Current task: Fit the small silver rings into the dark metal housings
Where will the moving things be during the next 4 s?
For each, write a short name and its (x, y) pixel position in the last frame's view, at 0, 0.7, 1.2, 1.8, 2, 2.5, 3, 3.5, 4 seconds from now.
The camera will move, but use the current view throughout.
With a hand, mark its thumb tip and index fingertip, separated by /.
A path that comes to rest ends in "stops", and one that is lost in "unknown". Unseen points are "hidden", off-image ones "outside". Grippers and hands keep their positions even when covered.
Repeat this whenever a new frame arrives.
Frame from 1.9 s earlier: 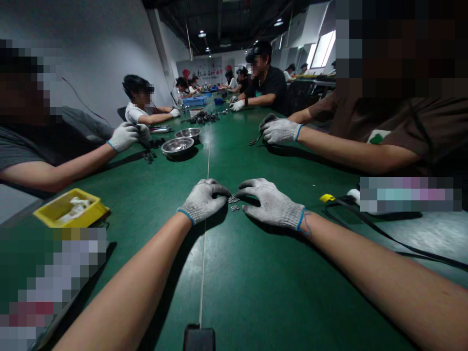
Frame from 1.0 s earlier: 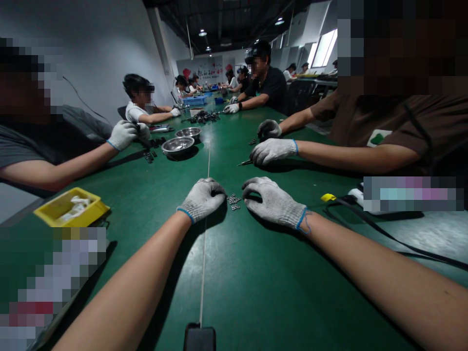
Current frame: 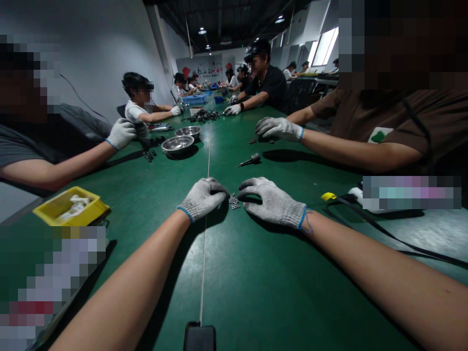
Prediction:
left hand: (223, 194)/(227, 200) (226, 197)/(223, 206) (225, 195)/(223, 204) (226, 196)/(224, 205) (226, 196)/(223, 205) (228, 197)/(224, 206) (228, 198)/(226, 206) (227, 197)/(224, 206) (221, 185)/(220, 175)
right hand: (243, 204)/(236, 199) (243, 206)/(237, 202) (243, 205)/(238, 200) (242, 207)/(235, 199) (242, 206)/(235, 200) (243, 208)/(235, 202) (242, 208)/(235, 203) (243, 209)/(235, 202) (242, 196)/(240, 188)

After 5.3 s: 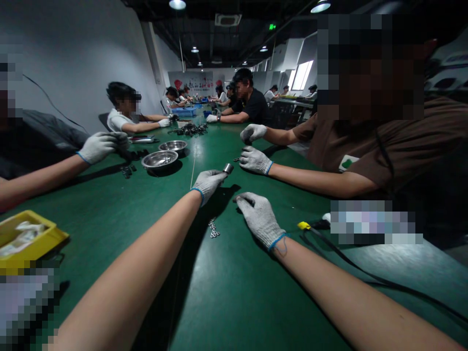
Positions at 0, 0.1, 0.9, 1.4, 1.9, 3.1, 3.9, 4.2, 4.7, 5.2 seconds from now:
dark metal cup-shaped housing with stem: (227, 171) (224, 170) (224, 200) (226, 193) (230, 190) (220, 201) (224, 214) (223, 214) (231, 218) (232, 220)
left hand: (228, 172)/(227, 177) (228, 175)/(226, 179) (226, 206)/(228, 201) (207, 209)/(213, 204) (205, 217)/(214, 217) (203, 195)/(206, 195) (223, 211)/(225, 210) (220, 209)/(223, 209) (225, 214)/(226, 212) (228, 215)/(231, 213)
right hand: (236, 198)/(233, 202) (234, 196)/(230, 201) (222, 221)/(220, 217) (221, 212)/(227, 214) (224, 206)/(227, 207) (224, 215)/(222, 216) (229, 214)/(224, 210) (225, 220)/(223, 208) (231, 221)/(230, 216) (228, 222)/(230, 221)

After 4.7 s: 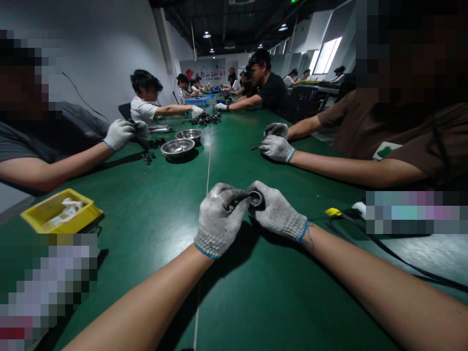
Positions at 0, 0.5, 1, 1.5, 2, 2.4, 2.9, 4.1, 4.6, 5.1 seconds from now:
left hand: (246, 198)/(247, 196) (249, 199)/(252, 198) (246, 197)/(249, 198) (261, 209)/(260, 191) (232, 196)/(235, 184) (220, 201)/(229, 197) (225, 204)/(228, 206) (231, 210)/(234, 210) (229, 210)/(233, 209) (225, 205)/(229, 206)
right hand: (250, 206)/(249, 201) (247, 208)/(250, 206) (246, 207)/(247, 203) (248, 203)/(252, 199) (241, 196)/(251, 196) (238, 198)/(249, 199) (243, 198)/(252, 200) (243, 198)/(249, 190) stops

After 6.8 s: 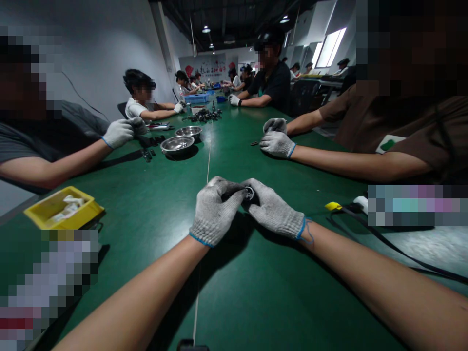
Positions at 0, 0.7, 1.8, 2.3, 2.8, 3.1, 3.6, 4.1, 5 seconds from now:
pinch of small silver rings: (249, 194) hidden (251, 191) (250, 193) hidden hidden hidden (258, 192) hidden
left hand: (241, 191)/(244, 190) (245, 194)/(248, 194) (226, 199)/(231, 198) (225, 191)/(228, 192) (250, 199)/(252, 198) (250, 200)/(253, 201) (259, 209)/(261, 190) (252, 210)/(255, 192) (247, 202)/(250, 199)
right hand: (246, 203)/(239, 194) (246, 206)/(235, 193) (239, 195)/(244, 189) (241, 199)/(242, 195) (245, 208)/(244, 205) (242, 210)/(246, 207) (250, 203)/(251, 197) (248, 204)/(249, 199) (244, 212)/(251, 209)

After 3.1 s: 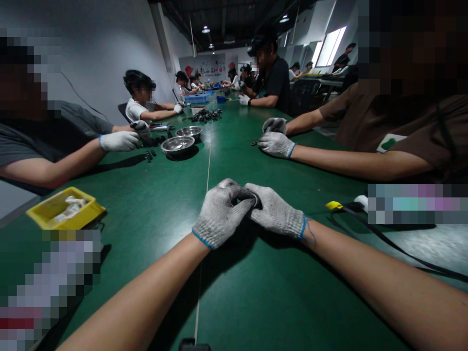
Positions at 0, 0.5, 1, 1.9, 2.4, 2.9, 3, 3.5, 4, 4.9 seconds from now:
dark metal cup-shaped housing with stem: (254, 200) (258, 191) (259, 192) (255, 201) (254, 205) (254, 205) (254, 203) (253, 200) stops
left hand: (251, 199)/(254, 201) (260, 209)/(262, 190) (253, 209)/(256, 192) (248, 202)/(251, 199) (241, 205)/(247, 207) (243, 205)/(251, 206) (244, 205)/(251, 206) (243, 203)/(248, 201) (246, 209)/(255, 201) (244, 210)/(252, 200)
right hand: (243, 210)/(247, 206) (251, 202)/(252, 197) (249, 204)/(250, 199) (245, 212)/(252, 209) (246, 215)/(245, 212) (247, 214)/(246, 212) (247, 215)/(246, 211) (246, 212)/(251, 208) stops

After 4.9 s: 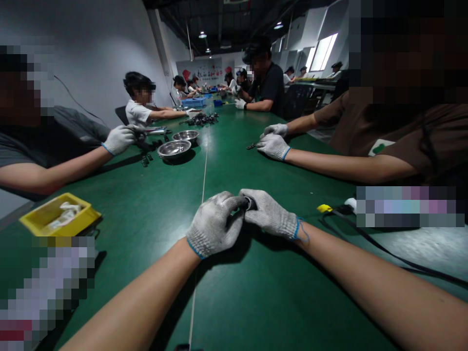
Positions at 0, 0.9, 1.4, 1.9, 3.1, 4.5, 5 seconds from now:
dark metal cup-shaped housing with stem: (249, 204) (248, 205) (248, 205) (248, 206) (252, 195) (253, 194) (250, 202)
left hand: (239, 214)/(247, 205) (237, 214)/(240, 207) (237, 213)/(243, 208) (239, 215)/(245, 211) (228, 196)/(233, 197) (230, 197)/(233, 196) (242, 201)/(243, 203)
right hand: (239, 216)/(246, 212) (239, 218)/(245, 213) (238, 217)/(247, 213) (239, 218)/(247, 213) (233, 203)/(233, 201) (236, 203)/(238, 203) (238, 212)/(247, 213)

